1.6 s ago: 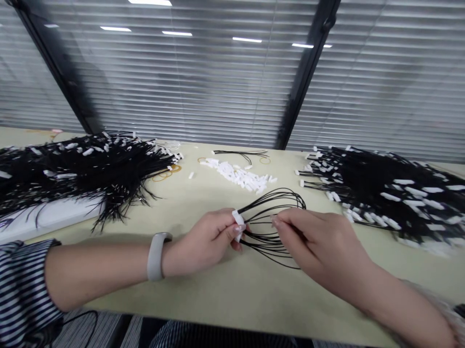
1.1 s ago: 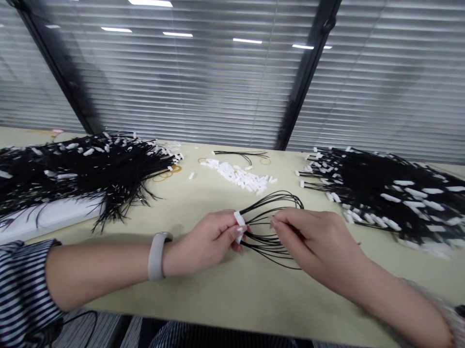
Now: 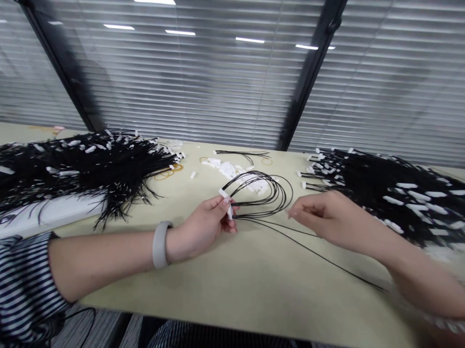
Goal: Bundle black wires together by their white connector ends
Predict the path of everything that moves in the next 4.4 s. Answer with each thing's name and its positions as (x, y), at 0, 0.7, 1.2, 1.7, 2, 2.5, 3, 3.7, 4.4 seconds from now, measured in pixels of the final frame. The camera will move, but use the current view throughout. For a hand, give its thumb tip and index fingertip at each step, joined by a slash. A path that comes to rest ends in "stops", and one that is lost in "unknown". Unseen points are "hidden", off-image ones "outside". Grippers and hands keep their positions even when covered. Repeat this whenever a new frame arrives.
black wire harness with white connectors: (267, 196) (261, 194) (270, 203) (280, 230) (278, 232) (278, 233) (278, 238) (279, 240) (276, 247)
left hand: (232, 199)/(234, 210) (230, 197)/(232, 206) (236, 202)/(237, 216) (248, 218)/(248, 232) (247, 219)/(248, 233) (249, 221)/(246, 236) (248, 223)/(246, 239) (250, 225)/(243, 241) (254, 230)/(244, 248)
right hand: (291, 213)/(298, 227) (294, 209)/(295, 220) (324, 201)/(327, 164) (301, 222)/(284, 224) (297, 224)/(281, 229) (294, 224)/(278, 225) (287, 226)/(279, 229) (286, 230)/(287, 244) (277, 231)/(270, 238)

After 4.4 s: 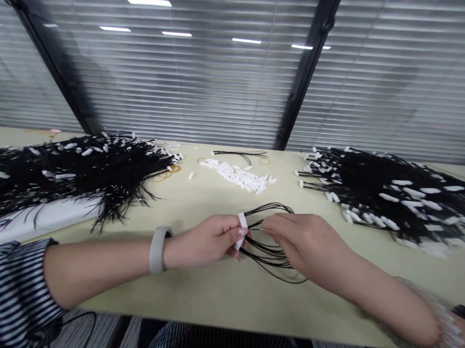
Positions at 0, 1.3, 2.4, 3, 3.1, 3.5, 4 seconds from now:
black wire harness with white connectors: (272, 246) (272, 249) (273, 209) (252, 193) (253, 193) (254, 193) (270, 220)
left hand: (251, 230)/(241, 248) (251, 231)/(243, 247) (237, 208)/(236, 223) (224, 196)/(228, 207) (224, 196)/(227, 207) (227, 198)/(229, 210) (241, 217)/(244, 230)
right hand: (273, 230)/(266, 237) (276, 232)/(262, 236) (296, 197)/(294, 189) (278, 222)/(271, 217) (277, 222)/(272, 224) (350, 187)/(346, 160) (282, 221)/(281, 227)

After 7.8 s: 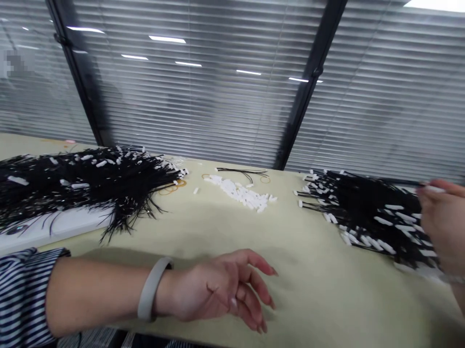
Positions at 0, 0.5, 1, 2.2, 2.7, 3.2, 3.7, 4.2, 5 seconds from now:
black wire harness with loose ends: (242, 172) (242, 172) (246, 169) (280, 232) (281, 238) (290, 243) (291, 252) stops
left hand: (228, 312)/(270, 274) (240, 186)/(240, 185) (229, 172)/(227, 168) (230, 209)/(234, 220) (236, 245)/(234, 226) (237, 248)/(236, 230) (238, 251)/(242, 238) (241, 255)/(245, 247) (234, 228)/(245, 235)

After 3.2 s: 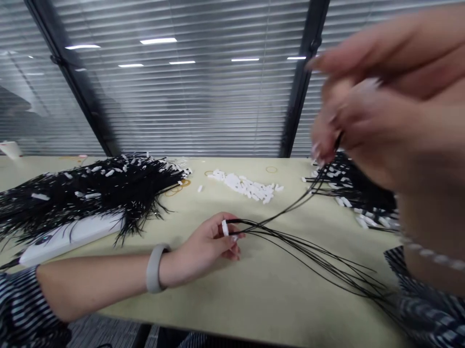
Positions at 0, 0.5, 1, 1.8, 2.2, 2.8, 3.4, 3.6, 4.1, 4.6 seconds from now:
black wire harness with loose ends: (291, 232) (290, 241) (289, 242) (291, 243) (292, 242) (289, 229) hidden (267, 208) (259, 182) hidden
left hand: (241, 241)/(240, 224) (242, 244)/(246, 231) (246, 247)/(249, 240) (236, 221)/(249, 227) (239, 225)/(248, 229) (235, 223)/(242, 223) (241, 235)/(244, 249) (238, 226)/(241, 239) (220, 197)/(228, 205) (223, 221)/(218, 223)

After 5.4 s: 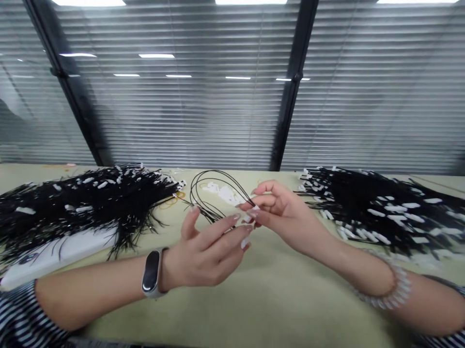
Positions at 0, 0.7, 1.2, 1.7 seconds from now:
black wire harness with loose ends: (211, 191) (267, 102) (280, 119) (280, 134)
left hand: (240, 246)/(239, 251) (240, 131)/(244, 128) (263, 175)/(263, 177) unknown
right hand: (251, 209)/(254, 197) (292, 149)/(298, 146) (293, 150)/(296, 148) (270, 184)/(274, 179)

